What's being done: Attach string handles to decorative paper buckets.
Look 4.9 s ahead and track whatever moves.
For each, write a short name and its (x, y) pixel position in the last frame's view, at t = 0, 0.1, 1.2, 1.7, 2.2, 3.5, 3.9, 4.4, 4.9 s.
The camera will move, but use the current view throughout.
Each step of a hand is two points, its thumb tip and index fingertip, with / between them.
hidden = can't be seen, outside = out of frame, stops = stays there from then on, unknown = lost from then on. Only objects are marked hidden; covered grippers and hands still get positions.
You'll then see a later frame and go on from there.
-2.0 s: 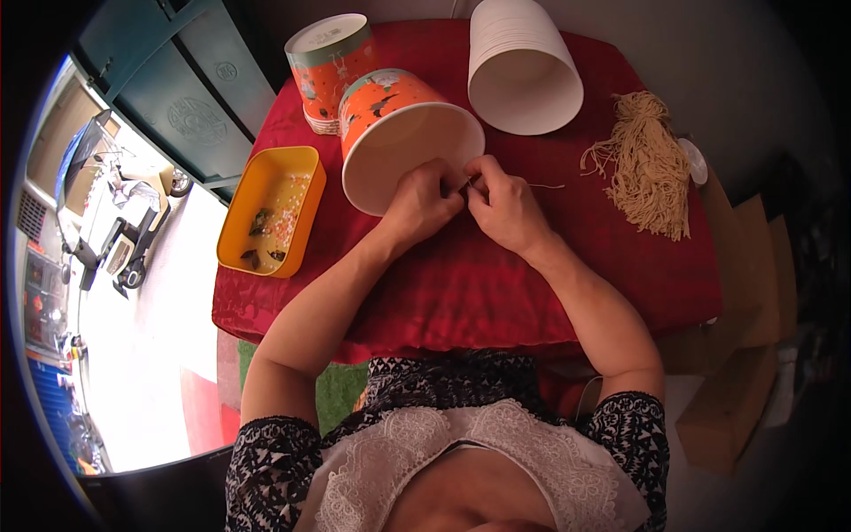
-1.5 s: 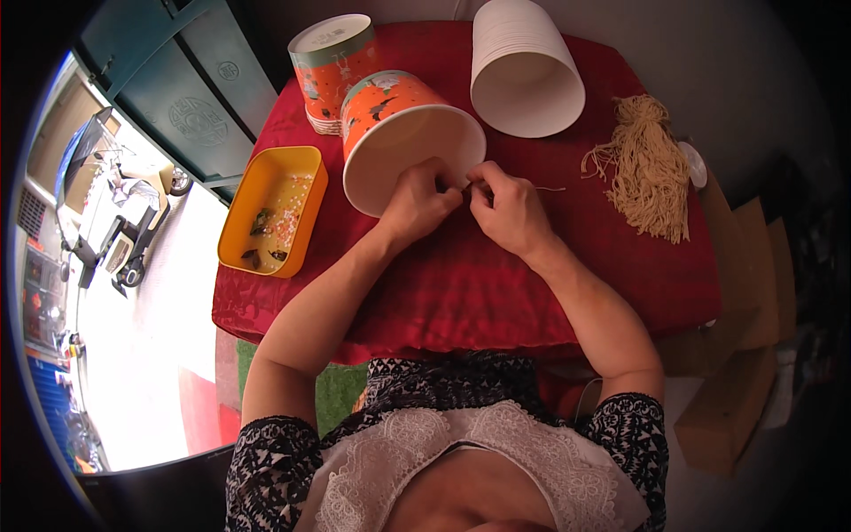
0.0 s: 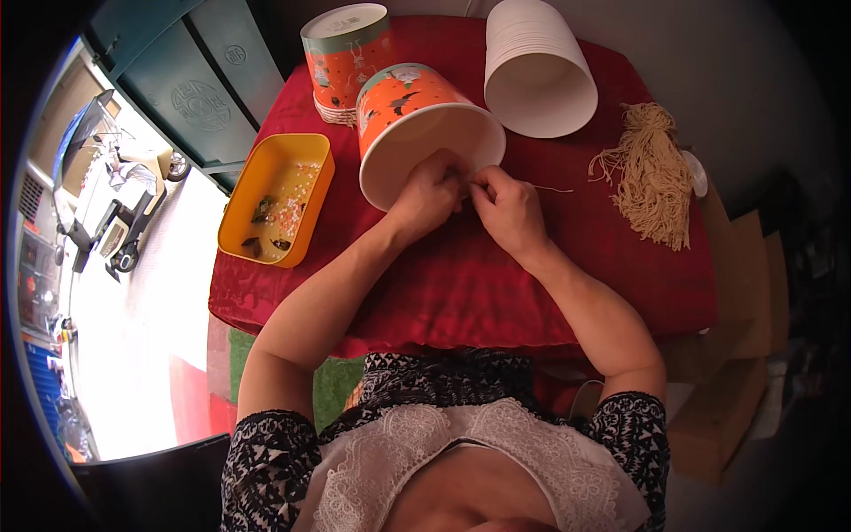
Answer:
left hand: (457, 181)/(465, 178) (454, 180)/(468, 174) (463, 196)/(459, 189) (457, 191)/(458, 188) (458, 188)/(455, 185) (454, 184)/(449, 189) (455, 180)/(449, 190) (453, 184)/(447, 188) (460, 187)/(456, 187)
right hand: (472, 184)/(476, 180) (473, 183)/(476, 180) (475, 183)/(478, 181) (475, 191)/(475, 190) (474, 189)/(471, 188) (488, 194)/(477, 189) (489, 197)/(476, 195) (485, 195)/(483, 195) (479, 180)/(487, 191)

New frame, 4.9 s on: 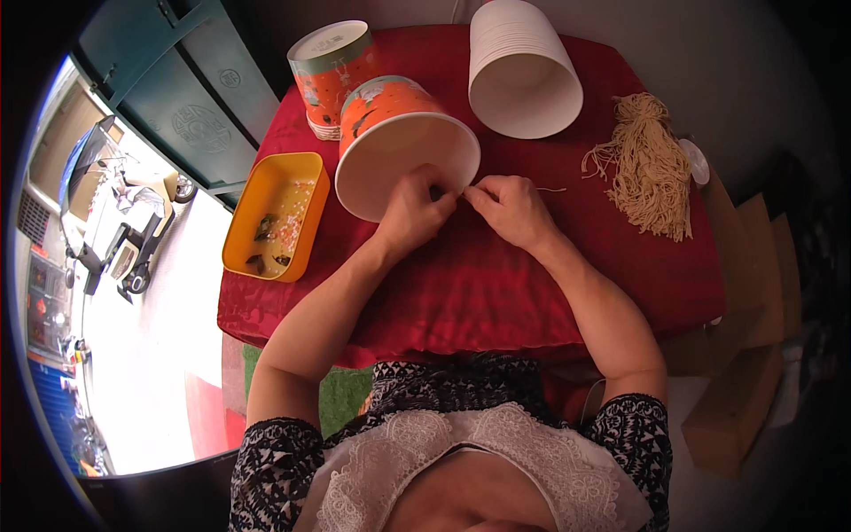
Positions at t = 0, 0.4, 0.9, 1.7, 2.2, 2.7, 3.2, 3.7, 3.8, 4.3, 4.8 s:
orange patterned paper bucket: (403, 144) (417, 150) (450, 103) (471, 123) (426, 108) (420, 102) (411, 92) (452, 113) (468, 115) (459, 132) (430, 184)
beige string handle: (460, 196) (479, 198) (504, 188) (493, 184) (486, 182) (492, 189) hidden hidden hidden (514, 247) (479, 203)
left hand: (452, 195)/(449, 195) (472, 208)/(470, 201) (478, 195)/(463, 207) (451, 197)/(451, 185) (427, 162)/(437, 178) (415, 157)/(431, 176) (400, 145)/(412, 163) (431, 163)/(418, 148) (441, 167)/(429, 152) (477, 290)/(477, 270) (454, 282)/(426, 261)
right hand: (470, 186)/(480, 197) (480, 173)/(491, 192) (511, 148)/(503, 173) (493, 159)/(484, 174) (483, 167)/(478, 179) (495, 156)/(491, 166) (472, 186)/(455, 177) (465, 210)/(444, 207) (475, 195)/(465, 215) (524, 209)/(537, 215) (520, 261)/(513, 247)

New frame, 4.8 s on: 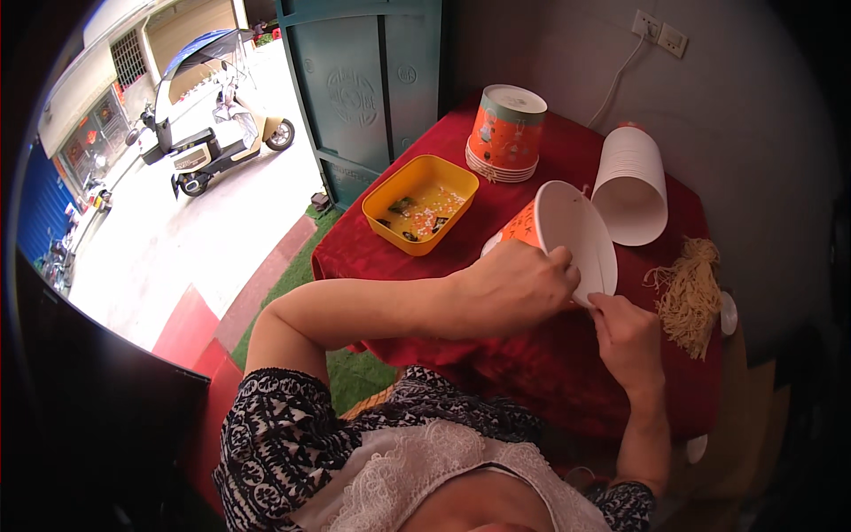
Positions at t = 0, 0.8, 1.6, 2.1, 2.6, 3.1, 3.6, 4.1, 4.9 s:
orange patterned paper bucket: (561, 237) (561, 250) (581, 254) stops
beige string handle: (593, 259) (601, 290) (600, 295) (591, 278) (595, 278) (591, 271) (586, 268) stops
left hand: (561, 300)/(551, 279) (537, 298)/(553, 274) (554, 335)/(557, 333) (541, 332)/(548, 325) (541, 328)/(543, 323) (528, 272)/(528, 269) (529, 264)/(529, 260) (540, 277)/(553, 265) (539, 270)/(545, 269)
right hand: (596, 312)/(597, 299) (653, 328)/(622, 327) (645, 325)/(627, 324) (583, 331)/(588, 306) (554, 333)/(554, 330) (557, 322)/(564, 336) (554, 311)/(561, 323) (554, 314)/(556, 317) (555, 310)/(554, 320)

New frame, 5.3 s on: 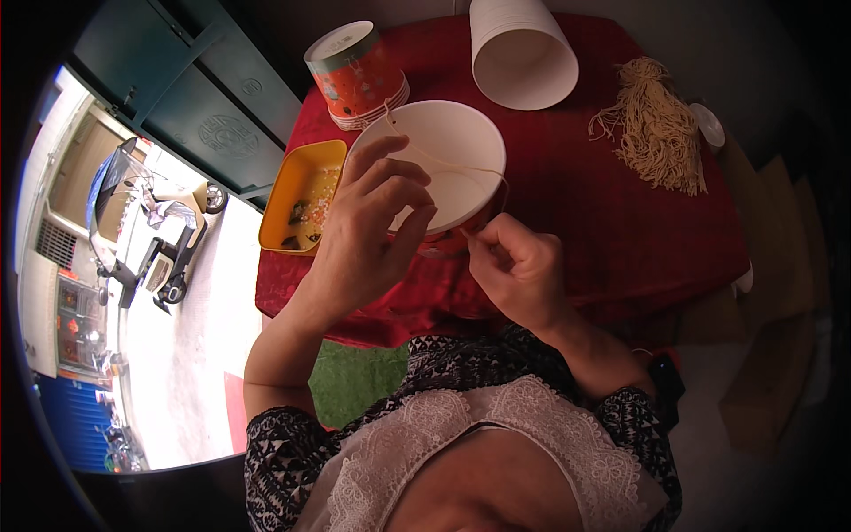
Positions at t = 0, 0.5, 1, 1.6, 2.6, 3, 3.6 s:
orange patterned paper bucket: (440, 170) (440, 170) (440, 170) (440, 170) (427, 96) (445, 117) (434, 121)
beige string handle: (479, 169) (478, 169) (478, 170) (476, 168) (477, 104) (444, 123) (417, 140)
left hand: (418, 210)/(420, 206) (426, 212)/(420, 205) (429, 213)/(435, 195) (447, 203)/(446, 201) (447, 158)/(440, 162) (471, 174)/(465, 173) (472, 165)/(470, 172)
right hand: (468, 243)/(485, 252) (470, 243)/(484, 253) (466, 236)/(475, 240) (484, 223)/(486, 218) (483, 147)/(488, 148) (493, 169)/(488, 165) (491, 176)/(488, 173)

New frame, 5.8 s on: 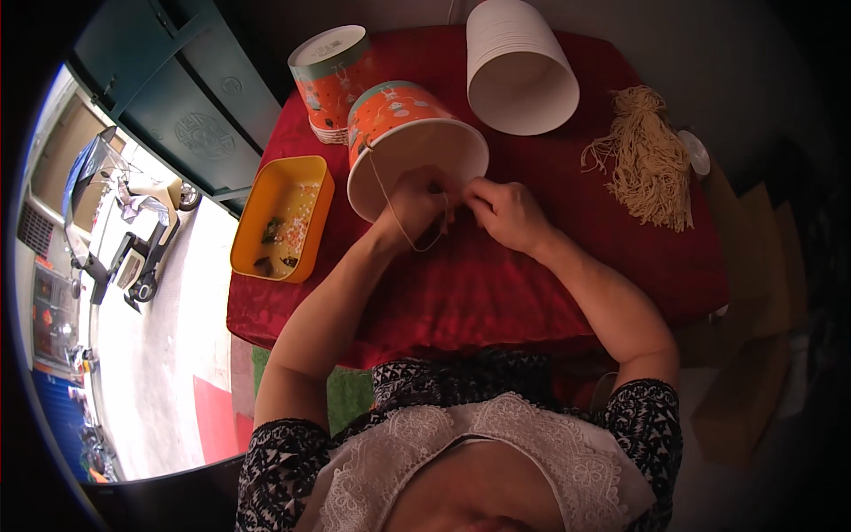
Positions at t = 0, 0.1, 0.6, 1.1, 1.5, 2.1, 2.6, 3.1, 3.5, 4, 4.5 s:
beige string handle: (407, 239) (406, 238) (419, 236) (419, 229) (415, 233) (412, 226) (421, 221) (422, 224) (432, 217) (443, 212) (436, 214)
left hand: (456, 195)/(456, 196) (455, 197)/(458, 196) (453, 198)/(458, 187) (451, 195)/(448, 186) (451, 196)/(445, 187) (441, 193)/(439, 190) (441, 187)/(437, 189) (451, 191)/(452, 201) stops
right hand: (469, 196)/(469, 196) (475, 187)/(473, 182) (471, 189)/(467, 181) (471, 187)/(464, 179) (468, 188)/(462, 181) (463, 203)/(463, 196) (470, 218)/(474, 223) (477, 210)/(473, 209) (475, 207)/(474, 207) (471, 197)/(472, 199) (475, 190)/(476, 189)

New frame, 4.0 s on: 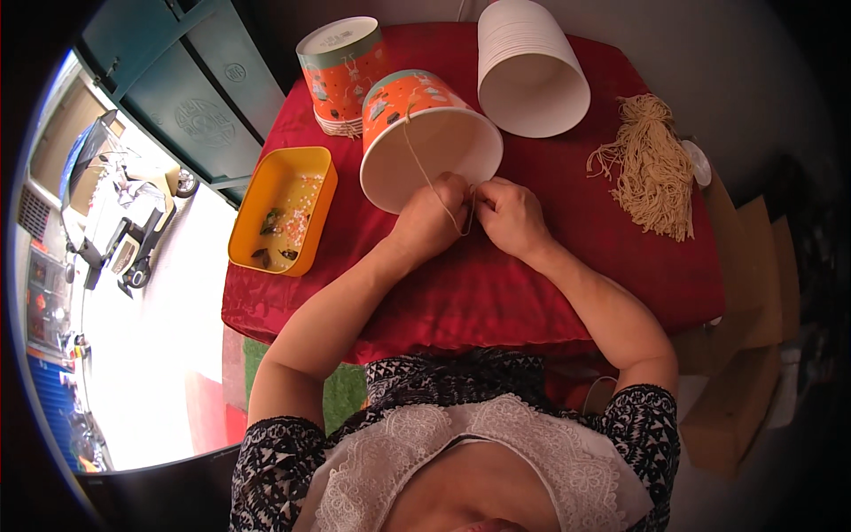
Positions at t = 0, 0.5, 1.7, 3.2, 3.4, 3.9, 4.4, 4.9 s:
orange patterned paper bucket: (427, 138) (421, 136) (420, 149) (412, 148) (415, 148) (418, 146) (420, 145) (424, 142)
beige string handle: (447, 210) (440, 212) (434, 213) (430, 208) (430, 209) (431, 207) (436, 197) (439, 207)

